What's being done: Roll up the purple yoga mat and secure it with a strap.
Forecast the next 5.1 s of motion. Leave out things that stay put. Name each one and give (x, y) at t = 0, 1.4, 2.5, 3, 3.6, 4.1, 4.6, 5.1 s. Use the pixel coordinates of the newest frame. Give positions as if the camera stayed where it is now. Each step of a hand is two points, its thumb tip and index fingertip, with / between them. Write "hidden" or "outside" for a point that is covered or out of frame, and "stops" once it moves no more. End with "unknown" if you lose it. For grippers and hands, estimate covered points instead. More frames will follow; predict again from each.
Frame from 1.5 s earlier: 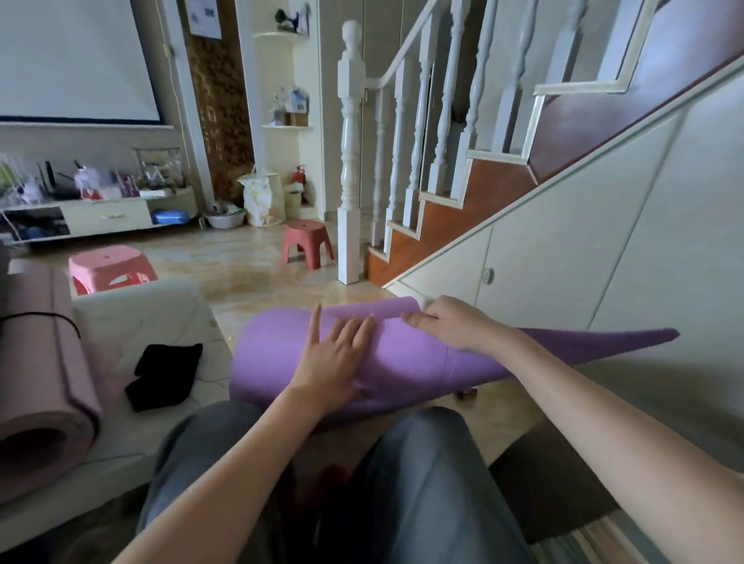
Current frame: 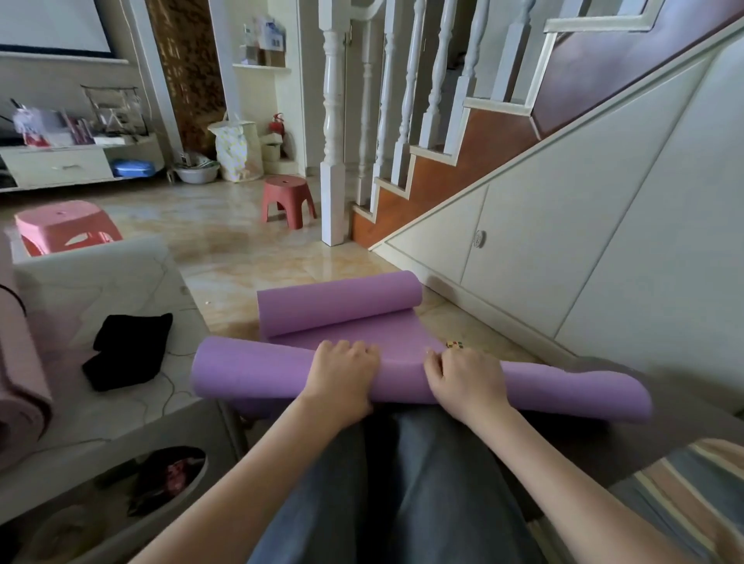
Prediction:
purple yoga mat: (407, 374) (401, 377) (387, 396) (386, 405) (393, 402) (396, 393) (386, 393) (394, 399)
left hand: (373, 387)/(370, 345) (375, 425)/(354, 360) (326, 449)/(312, 414) (335, 441)/(312, 411) (356, 446)/(358, 367) (379, 363)/(329, 388) (299, 366)/(273, 371) (373, 393)/(343, 380)
right hand: (429, 343)/(442, 361) (447, 358)/(458, 356) (434, 366)/(441, 369) (445, 377)/(449, 380) (427, 444)/(435, 410) (432, 437)/(446, 391) (433, 434)/(439, 389) (432, 441)/(430, 401)

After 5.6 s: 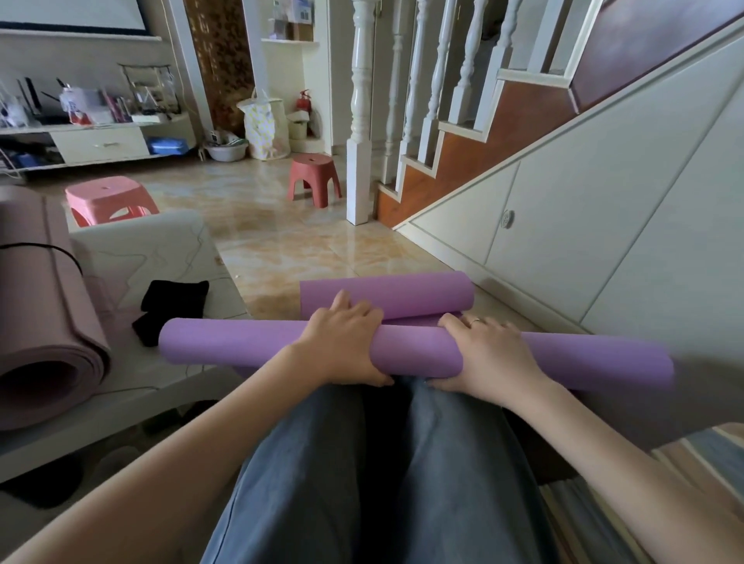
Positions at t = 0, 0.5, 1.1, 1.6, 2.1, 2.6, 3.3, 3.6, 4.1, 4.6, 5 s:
purple yoga mat: (409, 348) (427, 350) (376, 426) (402, 428) (410, 420) (410, 426) (427, 440) (427, 429) (443, 417) (448, 434) (446, 438)
left hand: (391, 377)/(375, 322) (413, 382)/(410, 339) (349, 492)/(361, 411) (364, 493)/(381, 407) (388, 470)/(386, 416) (378, 459)/(393, 403) (370, 470)/(404, 438) (384, 455)/(409, 401) (393, 429)/(431, 393) (394, 460)/(439, 431) (397, 481)/(434, 400)
right hand: (423, 384)/(440, 328) (432, 391)/(429, 345) (374, 492)/(398, 404) (387, 483)/(394, 429) (412, 433)/(443, 422) (418, 398)/(441, 428) (452, 408)/(464, 430) (443, 398)/(459, 425) (462, 380)/(474, 404) (473, 405)/(490, 439) (471, 402)/(484, 433)

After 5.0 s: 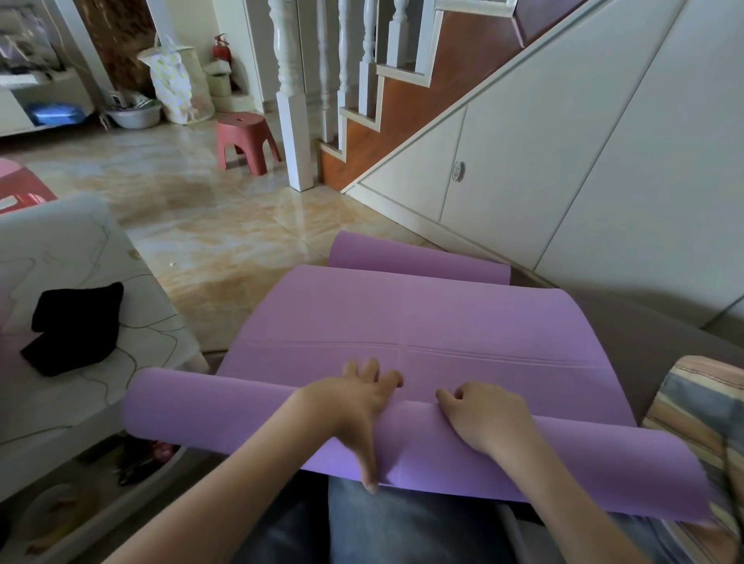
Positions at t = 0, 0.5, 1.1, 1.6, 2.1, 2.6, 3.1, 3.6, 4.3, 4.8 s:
purple yoga mat: (418, 424) (414, 403) (411, 380) (412, 369) (433, 435) (436, 431) (434, 414) (431, 387) (426, 369) (435, 360)
left hand: (371, 484)/(402, 385) (397, 449)/(405, 406) (389, 417)/(405, 360) (394, 409)/(403, 334) (394, 470)/(415, 421) (414, 478)/(424, 379) (420, 457)/(440, 399) (408, 443)/(421, 353) (415, 402)/(422, 325) (418, 393)/(417, 338)
right hand: (440, 381)/(456, 410) (406, 416)/(432, 418) (426, 361)/(442, 377) (423, 339)/(444, 368) (430, 386)/(438, 394) (439, 382)/(440, 389) (449, 384)/(456, 398) (445, 342)/(453, 360) (436, 338)/(454, 364) (452, 352)/(468, 339)

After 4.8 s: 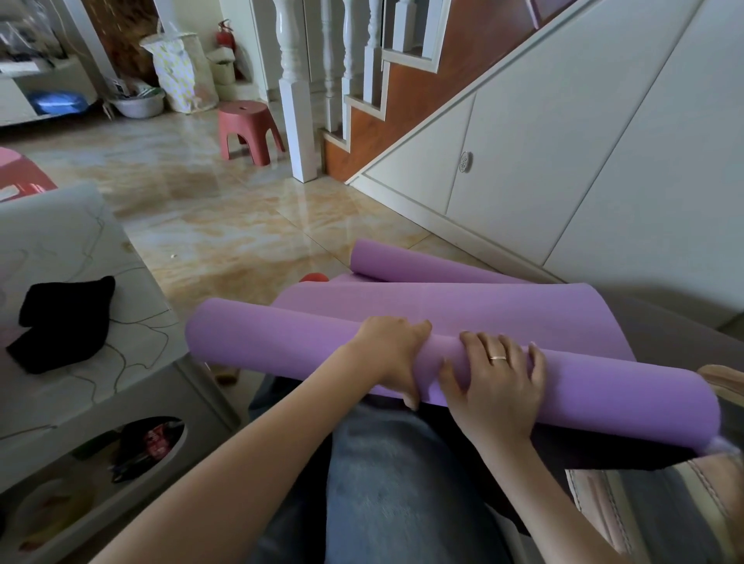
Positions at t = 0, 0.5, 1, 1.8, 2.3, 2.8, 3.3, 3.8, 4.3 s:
purple yoga mat: (436, 363) (432, 351) (431, 408) (413, 420) (414, 400) (414, 367) (407, 344) (417, 336) (407, 323)
left hand: (417, 398)/(417, 339) (415, 382)/(418, 312) (424, 454)/(408, 389) (397, 488)/(394, 388) (410, 435)/(415, 391) (409, 398)/(409, 312) (406, 374)/(402, 330) (390, 381)/(394, 294) (394, 353)/(398, 301)
right hand: (454, 355)/(471, 342) (453, 325)/(470, 351) (450, 349)/(465, 365) (416, 375)/(419, 390) (410, 372)/(432, 389) (420, 314)/(433, 328) (412, 318)/(430, 331) (401, 287)/(418, 302) (408, 354)/(400, 292)

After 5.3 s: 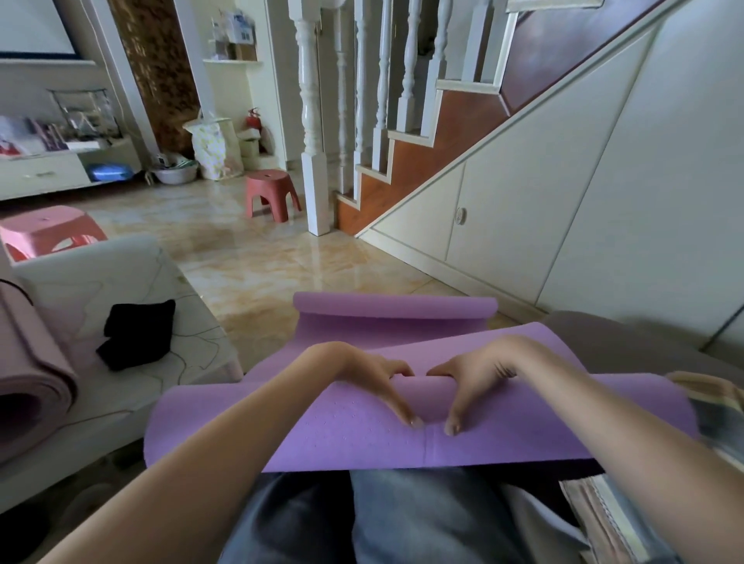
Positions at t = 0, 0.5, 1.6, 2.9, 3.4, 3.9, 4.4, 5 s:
purple yoga mat: (428, 409) (414, 383) (416, 352) (410, 328) (414, 331) (420, 407) (417, 375) (416, 364)
left hand: (419, 422)/(414, 380) (389, 342)/(375, 361) (426, 357)/(415, 342) (396, 365)/(396, 298) (387, 359)/(400, 297) (387, 430)/(404, 383) (383, 354)/(373, 343) (407, 357)/(383, 343)
right hand: (444, 428)/(424, 383) (435, 338)/(435, 355) (430, 322)/(442, 335) (422, 356)/(414, 302) (424, 355)/(425, 318) (440, 417)/(434, 394) (414, 338)/(426, 330) (426, 303)/(445, 317)

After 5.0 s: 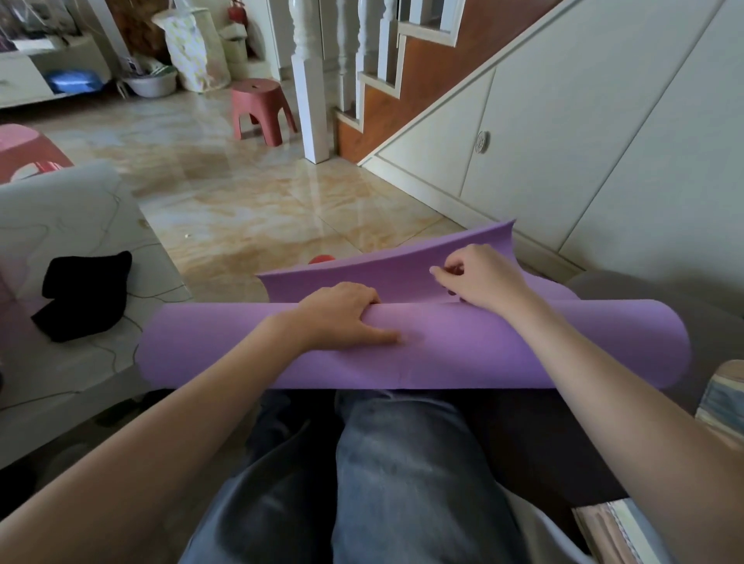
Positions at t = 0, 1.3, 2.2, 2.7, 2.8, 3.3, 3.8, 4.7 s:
purple yoga mat: (416, 344) (386, 308) (420, 414) (425, 365) (426, 358) (429, 340) (433, 322) (425, 311)
left hand: (404, 343)/(378, 316) (360, 353)/(365, 277) (369, 425)/(385, 383) (364, 312)/(372, 315) (355, 309)/(360, 323) (414, 371)/(396, 293) (412, 348)/(394, 287) (418, 365)/(412, 265)
right hand: (434, 267)/(456, 285) (383, 312)/(376, 256) (435, 433)/(431, 373) (423, 283)/(447, 292) (403, 294)/(450, 308) (419, 291)/(440, 303) (411, 254)/(406, 254) (426, 313)/(438, 272)

